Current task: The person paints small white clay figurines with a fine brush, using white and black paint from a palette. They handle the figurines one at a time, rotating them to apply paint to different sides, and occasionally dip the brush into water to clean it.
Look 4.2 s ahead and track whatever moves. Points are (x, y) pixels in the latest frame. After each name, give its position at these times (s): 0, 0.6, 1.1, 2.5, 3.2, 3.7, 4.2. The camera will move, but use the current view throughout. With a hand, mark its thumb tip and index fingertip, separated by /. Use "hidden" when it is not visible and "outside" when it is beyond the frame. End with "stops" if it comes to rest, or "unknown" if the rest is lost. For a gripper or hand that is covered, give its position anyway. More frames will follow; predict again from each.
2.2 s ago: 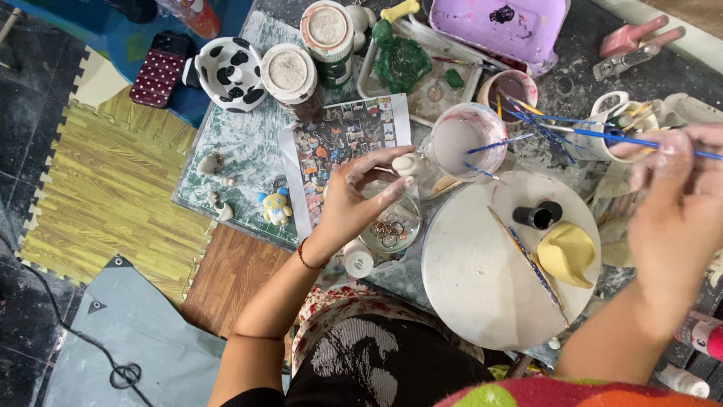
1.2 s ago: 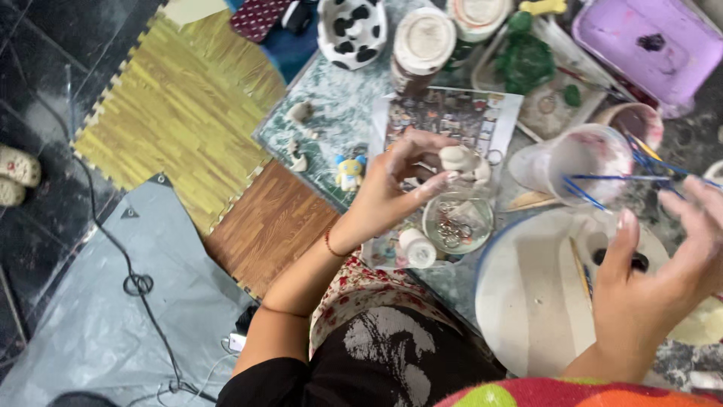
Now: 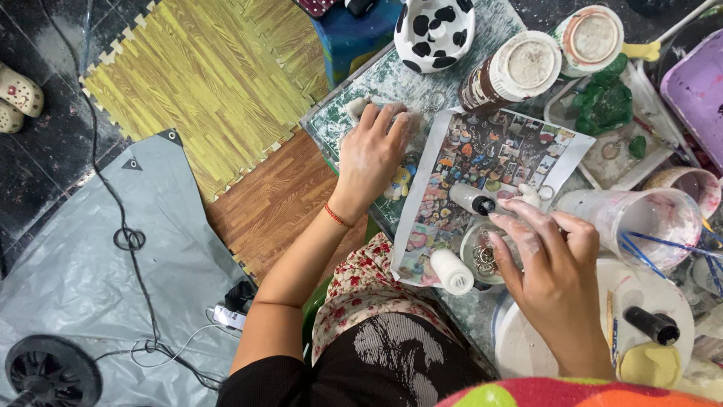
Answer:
white clay figurine with key ring: (404, 122) (393, 106) stops
tiny white clay lump: (323, 108) (323, 108) (323, 108) (346, 150) (403, 184) (456, 216) (485, 225)
small pointed white clay piece: hidden (348, 164) (349, 168) (349, 174) (349, 143) stops
left hand: (407, 134)/(406, 117) (355, 158)/(344, 147) (362, 187)/(367, 152) (371, 159)/(359, 160) (429, 243)/(458, 236) (444, 227)/(461, 203) (449, 204)/(469, 166)
right hand: (494, 239)/(499, 218) (449, 199)/(461, 188) (420, 208)/(421, 183) (451, 200)/(455, 174) (449, 237)/(467, 225) (461, 230)/(464, 211) (477, 237)/(494, 229)

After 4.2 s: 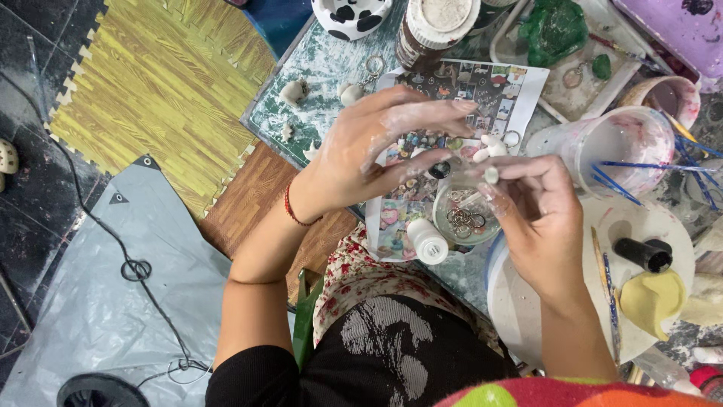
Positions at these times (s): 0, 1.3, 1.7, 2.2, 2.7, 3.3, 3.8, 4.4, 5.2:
tiny white clay lump: (491, 175) (532, 221) (528, 223) (526, 225) (530, 221) (535, 218) (534, 212) (526, 201) (607, 232)
white paint bottle: (426, 241) (426, 241) (426, 241) (426, 241) (426, 241) (426, 241) hidden hidden (450, 220)
white bottle cap: (432, 250) hidden hidden hidden hidden hidden hidden hidden (456, 225)
left hand: (447, 162)/(456, 113) (492, 234)/(519, 202) (494, 235)/(511, 215) (496, 241)/(504, 222) (502, 243)/(517, 216) (477, 215)/(510, 194) (476, 200)/(507, 177) (475, 213)/(489, 198) (416, 230)/(446, 198)
right hand: (487, 189)/(504, 177) (506, 236)/(535, 224) (502, 238)/(527, 223) (499, 238)/(529, 233) (504, 238)/(529, 230) (495, 235)/(526, 220) (493, 229)/(516, 212) (497, 218)/(518, 199) (435, 248)/(451, 211)

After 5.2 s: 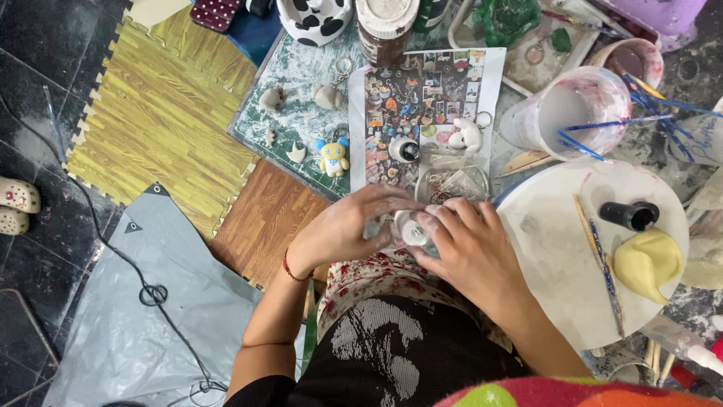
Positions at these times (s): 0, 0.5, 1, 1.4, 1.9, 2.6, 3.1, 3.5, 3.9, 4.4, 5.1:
white paint bottle: (408, 228) (409, 230) (433, 236) (476, 190) outside (650, 167) (592, 276) (587, 273) (595, 293) (620, 278) (619, 237)
white bottle cap: (415, 232) (435, 219) (558, 262) (716, 315) stops
purple plastic palette tray: (650, 16) (650, 16) (650, 16) (650, 16) outside outside (561, 301) (587, 280) (640, 324) stops
left hand: (394, 238)/(417, 204) (407, 252)/(417, 212) (419, 255)/(442, 221) (459, 212)/(477, 163) (504, 21)/outside (534, 191)/(567, 120) (502, 276)/(547, 227) (500, 270)/(548, 221) (499, 268)/(547, 228) (510, 238)/(556, 176) (523, 199)/(561, 140)
right hand: (416, 254)/(426, 216) (435, 242)/(442, 196) (525, 275)/(565, 261) (542, 253)/(579, 228) (635, 2)/(650, 7) outside (607, 329)/(606, 332) (617, 312)/(637, 313) (645, 344)/(664, 347) (674, 261)/(704, 261) outside

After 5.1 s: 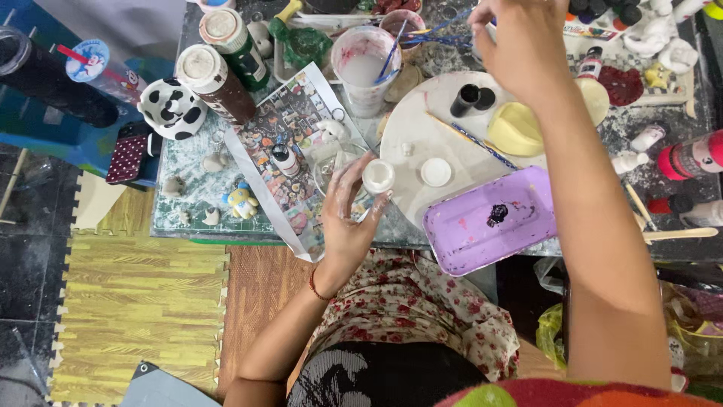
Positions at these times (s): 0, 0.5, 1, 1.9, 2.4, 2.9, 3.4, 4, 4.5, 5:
white paint bottle: (377, 177) (388, 167) (381, 180) (359, 162) stops
thin yellow sculpting tool: hidden hidden (410, 32) (475, 159) (459, 192) (474, 193) (487, 246) (492, 274) (495, 290) (463, 269)
left hand: (387, 197)/(368, 154) (399, 186)/(379, 142) (404, 194)/(386, 151) (402, 211)/(381, 167) (339, 210)/(332, 188) (348, 146)/(350, 130) (447, 263)/(463, 253) (494, 301)/(506, 299) (494, 305)/(509, 306) (455, 286)/(463, 292)
right hand: (483, 33)/(480, 25) (425, 71)/(436, 67) (419, 41)/(431, 39) (520, 191)/(526, 185) (499, 210)/(505, 211) (509, 220)/(520, 222) (521, 283)/(533, 280) (497, 316)/(503, 312) (495, 329)/(503, 323) (489, 222)/(495, 224)

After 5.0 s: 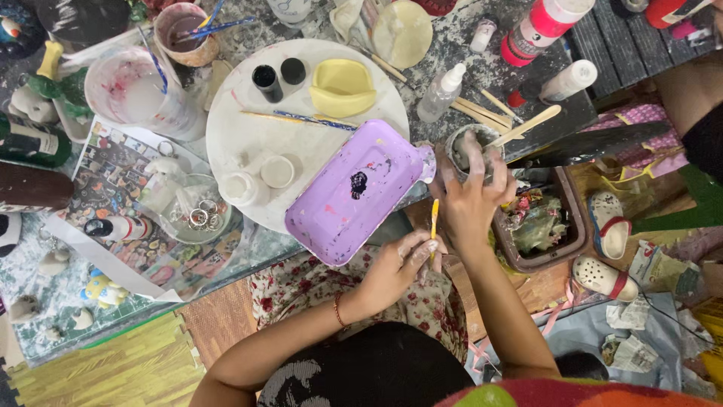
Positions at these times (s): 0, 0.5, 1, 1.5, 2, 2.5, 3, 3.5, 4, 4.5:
thin yellow sculpting tool: (434, 230) (444, 236) (454, 248) (439, 251) (446, 254) (453, 265) (448, 257) (450, 253) (502, 265) (481, 263)
crumpled white tissue: hidden (463, 228) (450, 248) (445, 242) (494, 243) (533, 236) hidden hidden hidden hidden
left hand: (433, 249)/(444, 251) (436, 260)/(442, 267) (436, 274)/(440, 266) (429, 263)/(420, 254) (431, 272)/(420, 274) (443, 279)/(433, 273) (444, 276)/(457, 281) (454, 281)/(464, 277) (457, 275)/(458, 253) (461, 274)/(464, 255)
right hand: (440, 169)/(446, 169) (468, 239)/(475, 233) (453, 253)/(457, 253) (449, 246)/(449, 250) (494, 244)/(501, 238) (514, 233)/(526, 228) (434, 232)/(458, 201) (456, 289)/(470, 285) (537, 272)/(537, 261) (485, 272)/(496, 256)

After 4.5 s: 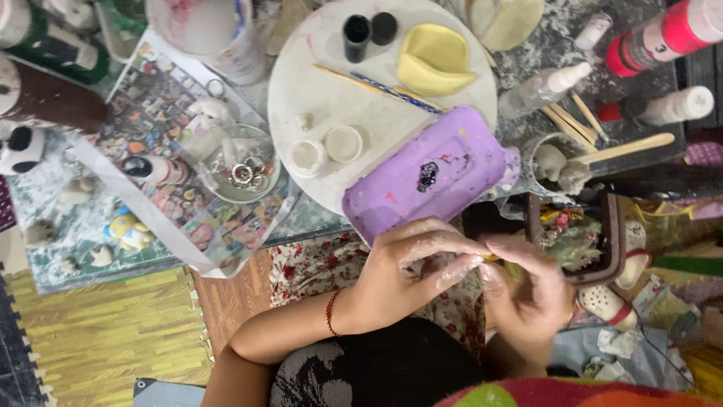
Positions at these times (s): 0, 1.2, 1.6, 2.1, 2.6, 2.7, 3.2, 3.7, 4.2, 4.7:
thin yellow sculpting tool: (489, 257) (480, 265) (477, 264) (480, 271) hidden hidden hidden (568, 269) (578, 261) (585, 281)
left hand: (466, 266)/(475, 245) (461, 273)/(469, 255) (460, 268)/(468, 252) (464, 265)/(465, 255) (510, 255)/(504, 259) (522, 251)/(523, 252) (544, 254)/(528, 254) (557, 254)/(552, 248) (569, 264)/(582, 244) (577, 283)/(593, 267)
right hand: (489, 266)/(506, 251) (473, 272)/(491, 262) (474, 271)/(492, 266) (480, 277)/(491, 267) (598, 292)/(598, 297) (604, 291)/(604, 293) (601, 287)/(592, 281) (596, 289)/(591, 280) (586, 281)/(579, 275) (552, 274)/(572, 274)

